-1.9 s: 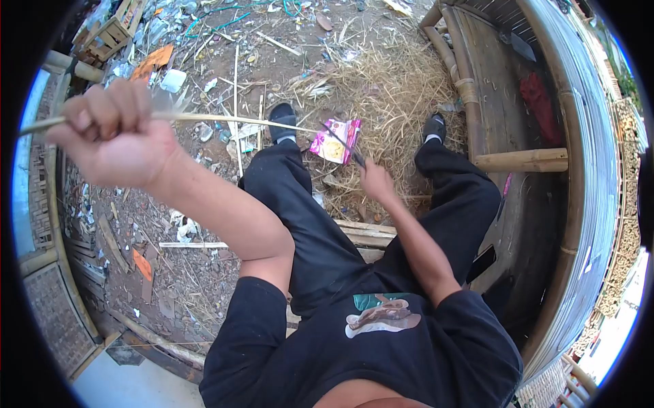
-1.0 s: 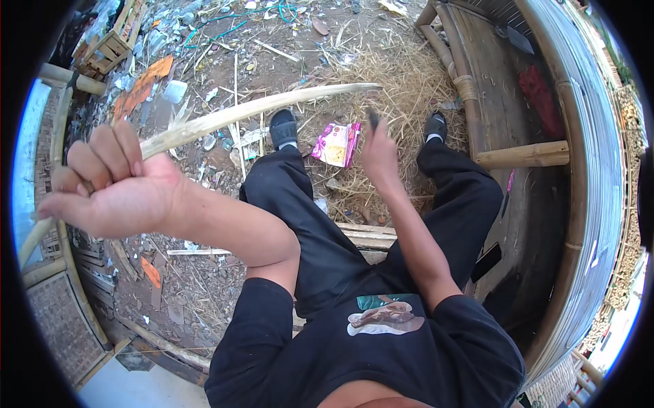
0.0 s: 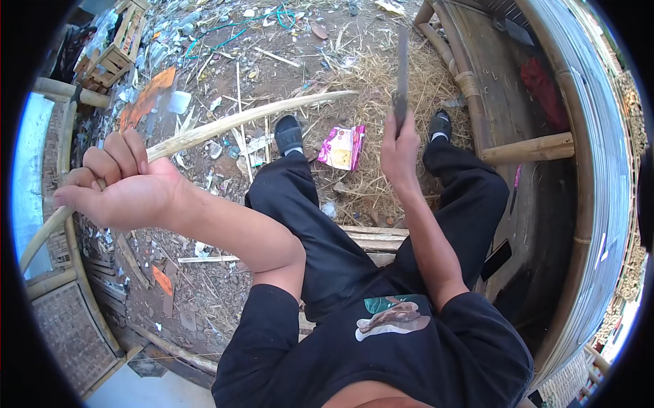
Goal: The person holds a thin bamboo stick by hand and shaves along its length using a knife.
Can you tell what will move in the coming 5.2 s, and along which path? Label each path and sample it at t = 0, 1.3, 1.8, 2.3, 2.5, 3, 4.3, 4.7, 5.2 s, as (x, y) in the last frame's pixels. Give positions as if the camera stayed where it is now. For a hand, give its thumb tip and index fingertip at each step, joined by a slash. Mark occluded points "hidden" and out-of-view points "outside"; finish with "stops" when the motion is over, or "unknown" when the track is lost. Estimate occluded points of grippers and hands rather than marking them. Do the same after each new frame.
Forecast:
thin bamboo stick: hidden (89, 128) (298, 138) (357, 202) (351, 203) (276, 214) (280, 96) (282, 68) (291, 38)
knife with black handle: (402, 82) (383, 105) (408, 74) (421, 82) (422, 82) (420, 95) (424, 71) (423, 73) (418, 79)
right hand: (389, 119)/(392, 120) (380, 136)/(380, 143) (399, 109)/(396, 120) (395, 112)/(390, 115) (395, 112)/(389, 121) (391, 99)/(387, 107) (420, 95)/(420, 111) (418, 96)/(419, 113) (416, 101)/(417, 113)

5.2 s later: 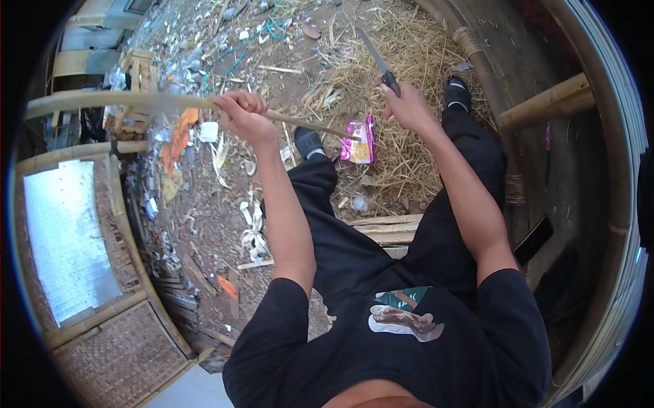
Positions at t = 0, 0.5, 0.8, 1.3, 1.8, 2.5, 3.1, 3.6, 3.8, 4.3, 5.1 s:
thin bamboo stick: (213, 102) (215, 104) (210, 110) (210, 112) (212, 115) (222, 117) (223, 113) (216, 117) (199, 128) (196, 134) (202, 127)
knife with black handle: (379, 63) (336, 109) (331, 90) (342, 139) (354, 152) (341, 142) (347, 79) (349, 150) (346, 135) (350, 121) (346, 131)
left hand: (213, 102)/(243, 108) (207, 100)/(231, 109) (202, 108)/(227, 114) (205, 109)/(229, 117) (206, 111)/(231, 118) (214, 106)/(233, 109) (218, 105)/(237, 111) (210, 110)/(234, 119) (193, 125)/(220, 128) (190, 132)/(217, 136) (194, 123)/(219, 125)
right hand: (382, 88)/(392, 99) (348, 132)/(355, 134) (325, 125)/(330, 119) (347, 148)/(348, 156) (355, 163)/(364, 160) (343, 152)/(351, 148) (338, 116)/(342, 118) (352, 170)/(356, 174) (348, 154)/(351, 160) (348, 143)/(348, 152) (347, 152)/(351, 157)

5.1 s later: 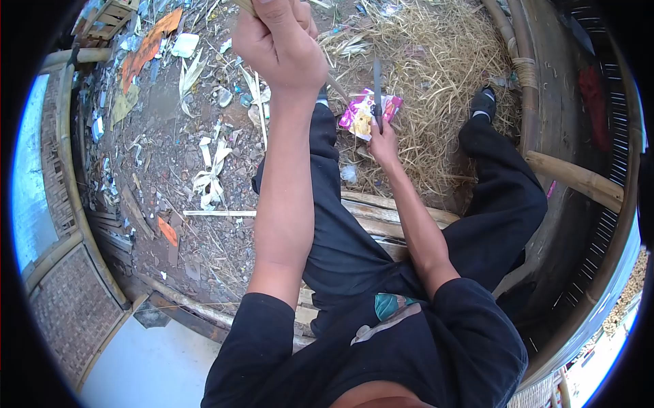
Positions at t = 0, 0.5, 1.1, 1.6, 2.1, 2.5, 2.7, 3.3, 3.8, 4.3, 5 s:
thin bamboo stick: (253, 10) (232, 4) (223, 12) (233, 13) (227, 15) (226, 12) (215, 11) (219, 14) (222, 17) (207, 23) (240, 17)
knife with black handle: (378, 95) (361, 86) (349, 101) (347, 106) (376, 61) (352, 109) (351, 102) (353, 109) (354, 105) (396, 79) (411, 34)
left hand: outside/(285, 23) outside/(274, 21) (219, 8)/(264, 41) outside/(272, 37) (223, 3)/(263, 38) (222, 3)/(265, 38) (211, 4)/(254, 39) (215, 2)/(254, 38) (222, 5)/(263, 42) (205, 16)/(252, 48) outside/(275, 34)
right hand: (372, 121)/(371, 126) (360, 118)/(366, 111) (348, 125)/(350, 131) (351, 114)/(356, 110) (361, 94)/(361, 101) (355, 127)/(361, 126) (351, 123)/(355, 126) (354, 117)/(362, 118) (358, 120)/(355, 127) (378, 103)/(378, 108) (382, 76)/(382, 79)

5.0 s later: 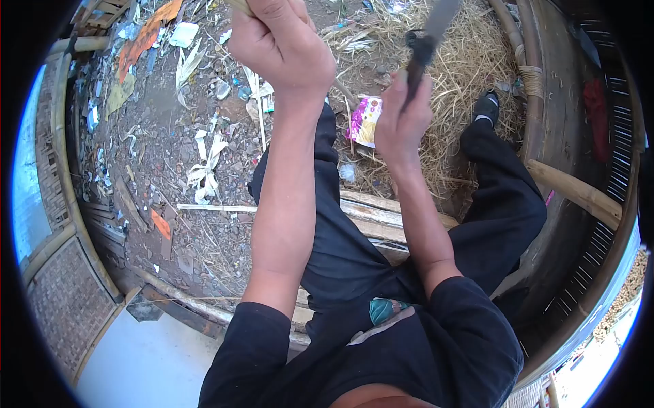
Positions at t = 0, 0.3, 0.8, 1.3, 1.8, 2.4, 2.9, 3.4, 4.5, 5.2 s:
thin bamboo stick: (247, 8) (252, 4) (267, 6) (264, 3) outside (254, 8) (268, 11) (283, 9) outside outside
knife with black handle: (429, 39) (361, 122) (370, 104) (447, 104) (361, 111) (378, 90) (402, 81) (466, 101) (364, 109) (366, 119)
left hand: outside/(286, 29) outside/(296, 27) outside/(303, 19) outside/(306, 18) outside/(310, 33) outside/(292, 34) outside/(309, 31) outside/(317, 28) outside/(320, 28) outside/(307, 28)
right hand: (395, 81)/(394, 84) (359, 132)/(365, 135) (373, 120)/(367, 132) (381, 112)/(385, 106) (357, 134)/(358, 147) (378, 116)/(373, 132) (388, 108)/(381, 112) (394, 105)/(395, 98) (357, 127)/(367, 139) (366, 131)/(372, 130)

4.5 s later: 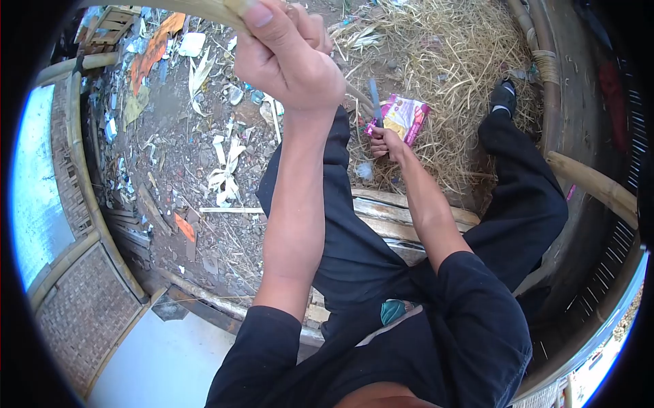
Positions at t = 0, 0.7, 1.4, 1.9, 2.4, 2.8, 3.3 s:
thin bamboo stick: (240, 16) (226, 19) (257, 35) (235, 26) (258, 25) (269, 37) (241, 30)
knife with black handle: (376, 106) (378, 116) (386, 111) (380, 122) (389, 123) (383, 125) (381, 111)
left hand: (238, 11)/(290, 39) (226, 8)/(277, 41) (245, 3)/(284, 25) (235, 21)/(283, 53) (264, 19)/(300, 52) (257, 33)/(296, 56) (213, 21)/(257, 30)
right hand: (370, 125)/(381, 136) (379, 129)/(385, 128) (388, 124)/(392, 121) (375, 135)/(376, 145) (394, 133)/(394, 136) (381, 137)/(381, 142) (372, 134)/(383, 141)

